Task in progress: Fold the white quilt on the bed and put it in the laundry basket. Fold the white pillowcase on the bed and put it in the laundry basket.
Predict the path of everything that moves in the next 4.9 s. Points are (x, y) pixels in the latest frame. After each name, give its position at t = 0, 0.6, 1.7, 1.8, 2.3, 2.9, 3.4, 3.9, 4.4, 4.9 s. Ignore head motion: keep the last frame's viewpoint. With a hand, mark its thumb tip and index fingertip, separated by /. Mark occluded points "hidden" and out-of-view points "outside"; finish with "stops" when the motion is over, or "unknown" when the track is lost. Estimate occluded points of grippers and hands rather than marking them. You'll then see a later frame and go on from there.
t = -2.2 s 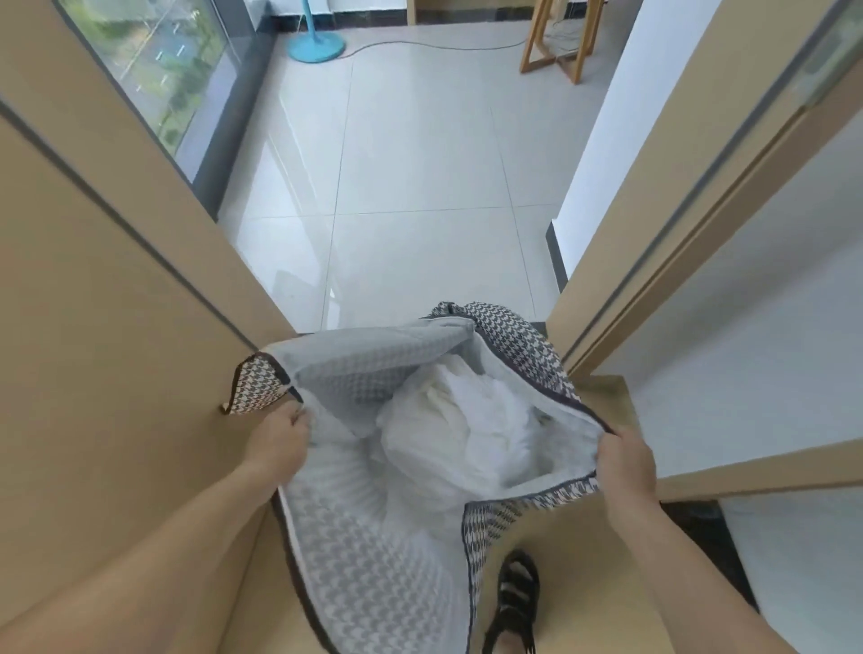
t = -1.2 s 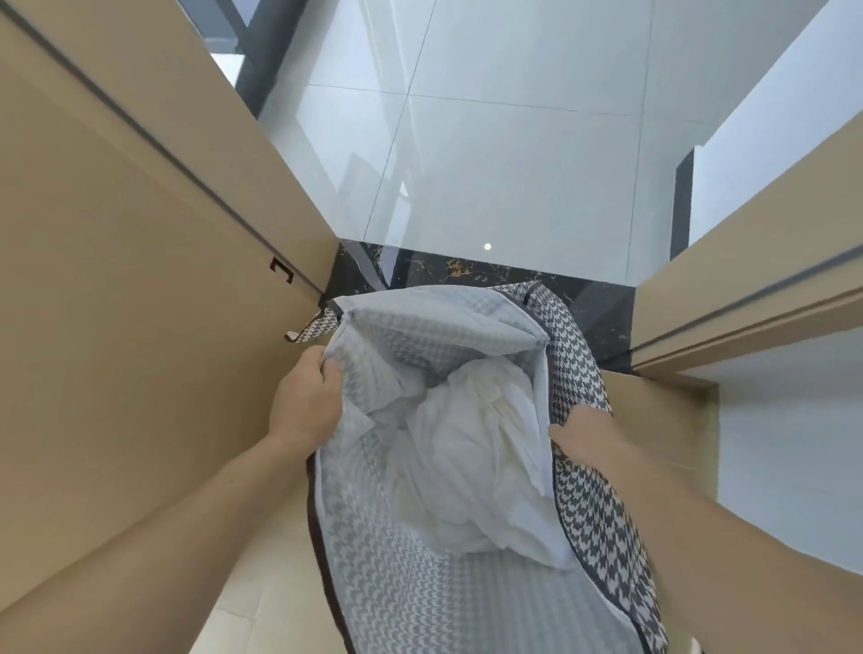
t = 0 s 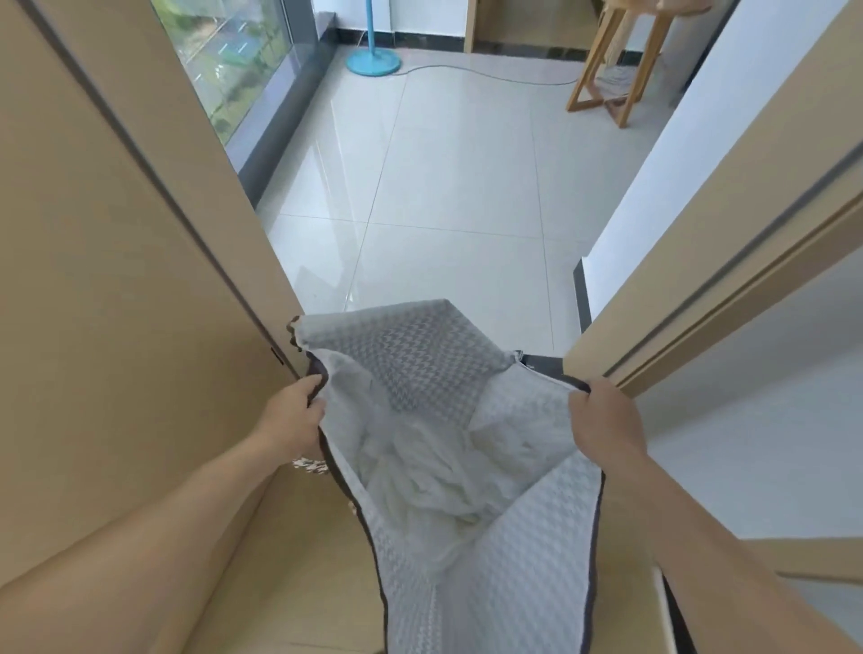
houndstooth laundry bag with white lining: (456, 472) (475, 482) (469, 500) (469, 500) (469, 500) hidden hidden hidden hidden hidden
left hand: (319, 397)/(316, 379) (298, 424)/(275, 399) (432, 339)/(442, 261) (447, 330)/(462, 240) unknown
right hand: (583, 394)/(577, 401) (592, 416)/(604, 396) (584, 384)/(598, 307) (610, 403)/(645, 310) unknown

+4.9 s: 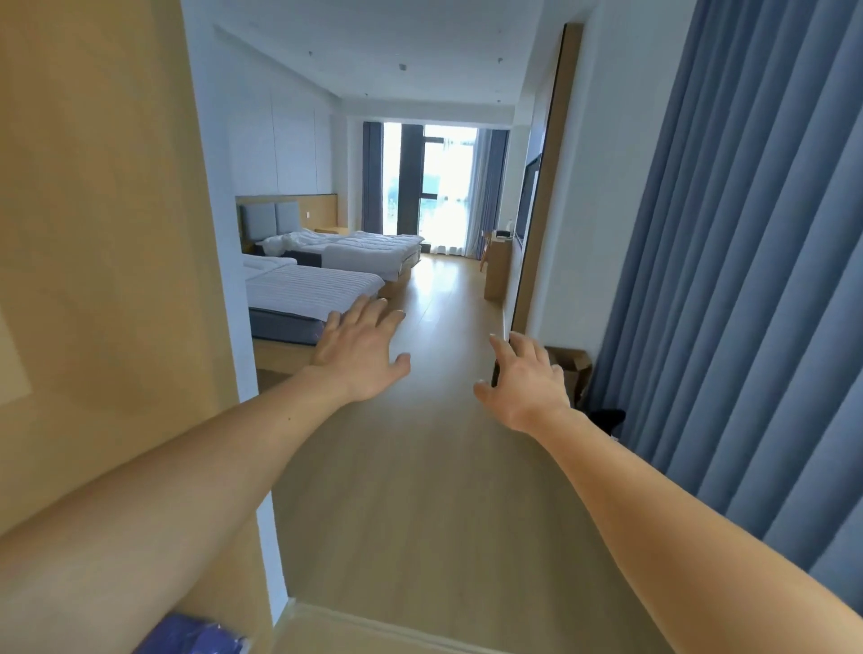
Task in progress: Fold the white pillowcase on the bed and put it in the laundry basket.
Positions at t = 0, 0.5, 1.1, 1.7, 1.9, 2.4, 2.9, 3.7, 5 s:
left hand: (407, 350)/(399, 307) (438, 308)/(435, 283) (436, 272)/(430, 258) (442, 248)/(438, 238) (446, 242)/(442, 232) (438, 233)/(434, 224) (440, 226)/(437, 219) (425, 218)/(422, 212) (386, 207)/(382, 203)
right hand: (478, 380)/(494, 331) (479, 325)/(490, 297) (469, 282)/(474, 265) (464, 257)/(468, 245) (465, 249)/(469, 238) (454, 239)/(456, 230) (451, 231)/(454, 223) (437, 222)/(437, 216) (396, 211)/(396, 206)

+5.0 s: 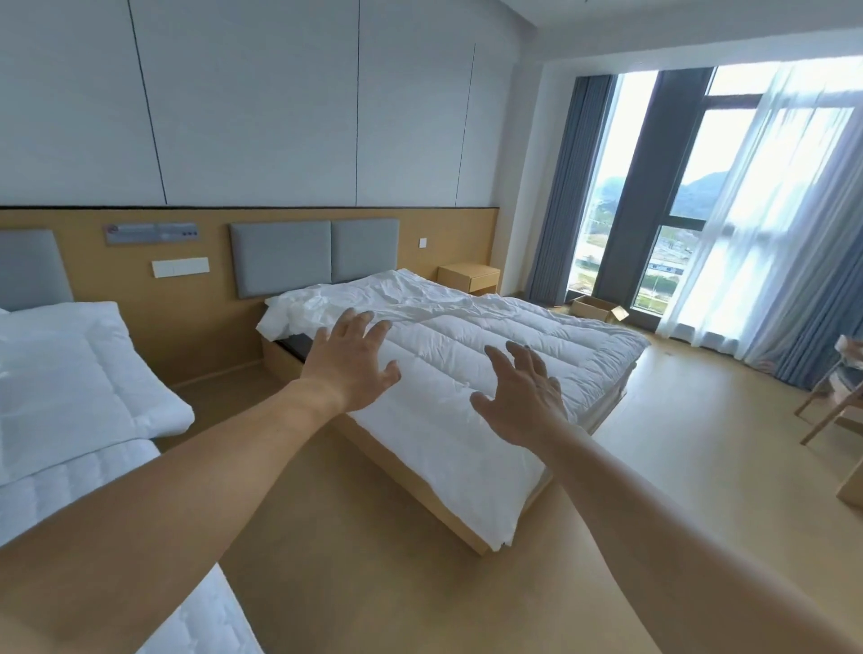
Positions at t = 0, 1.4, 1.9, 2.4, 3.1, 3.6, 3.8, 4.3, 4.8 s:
white quilt cover sheet: (371, 299) (371, 299) (371, 299) (371, 299) (371, 299) (371, 299) (358, 316) stops
left hand: (397, 359)/(386, 317) (301, 247)/(291, 236) (294, 232)/(286, 224) (284, 229)/(281, 224) (320, 267)/(322, 265) (322, 297)/(324, 289) (320, 299)/(322, 289) (312, 298)/(309, 297) (322, 287)/(316, 291)
right hand: (472, 391)/(488, 344) (325, 260)/(327, 245) (309, 241)/(311, 230) (299, 240)/(305, 231) (325, 271)/(336, 271) (306, 295)/(329, 301) (311, 310)/(334, 306) (337, 282)/(341, 281) (324, 293)/(331, 304)

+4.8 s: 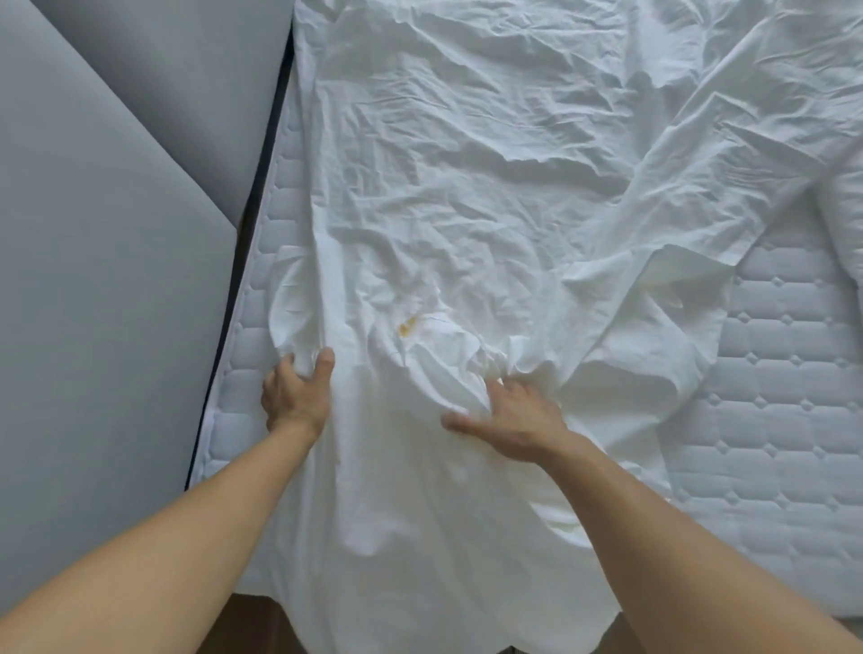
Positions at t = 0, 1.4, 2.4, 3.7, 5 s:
white quilt cover sheet: (485, 297) (637, 92) (552, 314) (552, 247) (549, 408)
left hand: (327, 349)/(292, 358) outside (505, 463)/(489, 417) (479, 220)/(472, 224) (534, 464)/(525, 377)
right hand: (447, 413)/(480, 404) outside/(823, 17) (531, 488)/(548, 435) (634, 253)/(624, 262) (585, 510)/(636, 432)

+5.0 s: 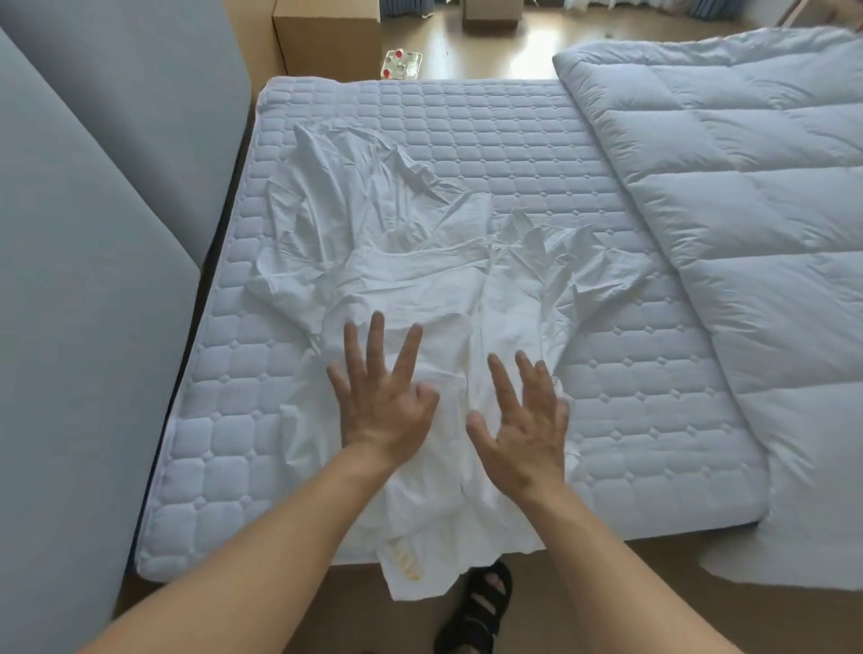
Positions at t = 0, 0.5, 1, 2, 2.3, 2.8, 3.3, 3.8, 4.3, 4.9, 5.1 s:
white quilt cover sheet: (431, 337) (431, 349) (435, 318) (426, 305) (433, 299) (447, 428) (459, 438) (444, 425) (440, 431) (446, 409) (464, 303)
left hand: (427, 380)/(412, 317) (428, 428)/(420, 395) (400, 303)/(355, 280) (405, 260)/(400, 254) (408, 183)/(381, 222) (412, 480)/(407, 494) (447, 387)/(436, 338) (426, 440)/(397, 405) (411, 420)/(356, 413) (425, 371)/(397, 356) (451, 274)/(422, 244)
right hand: (467, 409)/(496, 350) (446, 444)/(457, 407) (468, 301)/(518, 281) (432, 272)/(440, 277) (450, 229)/(459, 215) (492, 459)/(498, 475) (467, 394)/(485, 334) (454, 447)/(465, 413) (447, 435)/(472, 370) (445, 412)/(448, 359) (465, 331)/(483, 271)

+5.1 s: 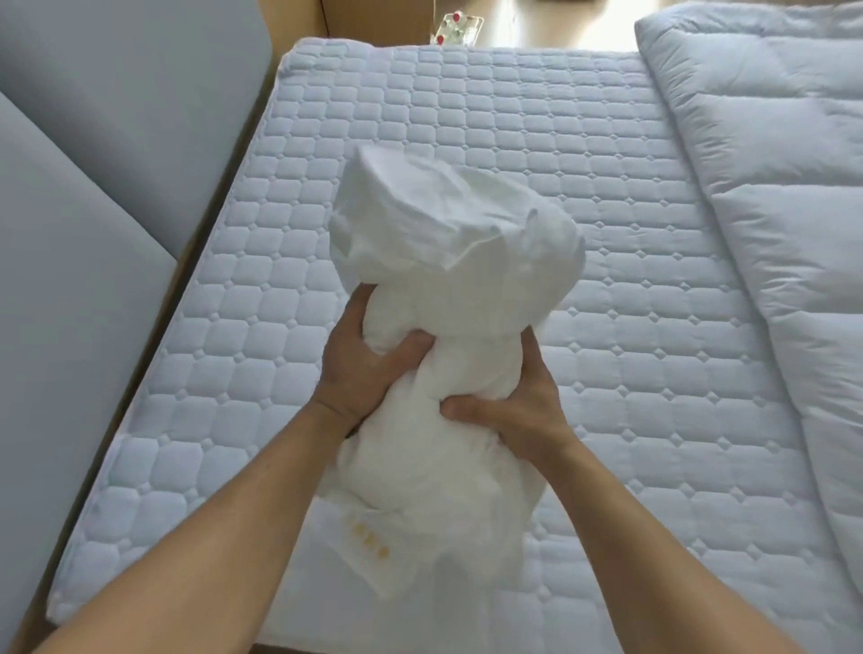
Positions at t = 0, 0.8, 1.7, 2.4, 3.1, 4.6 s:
white quilt cover sheet: (442, 371) (471, 451) (423, 553) (426, 569) (451, 502) (446, 491)
left hand: (429, 327)/(398, 278) (420, 401)/(421, 428) (318, 544)/(300, 478) (359, 518)/(326, 496) (386, 445)/(441, 451) (426, 358)/(409, 359)
right hand: (440, 410)/(484, 319) (453, 477)/(453, 363) (351, 574)/(411, 450) (404, 514)/(428, 451) (408, 495)/(457, 400) (482, 464)/(525, 441)

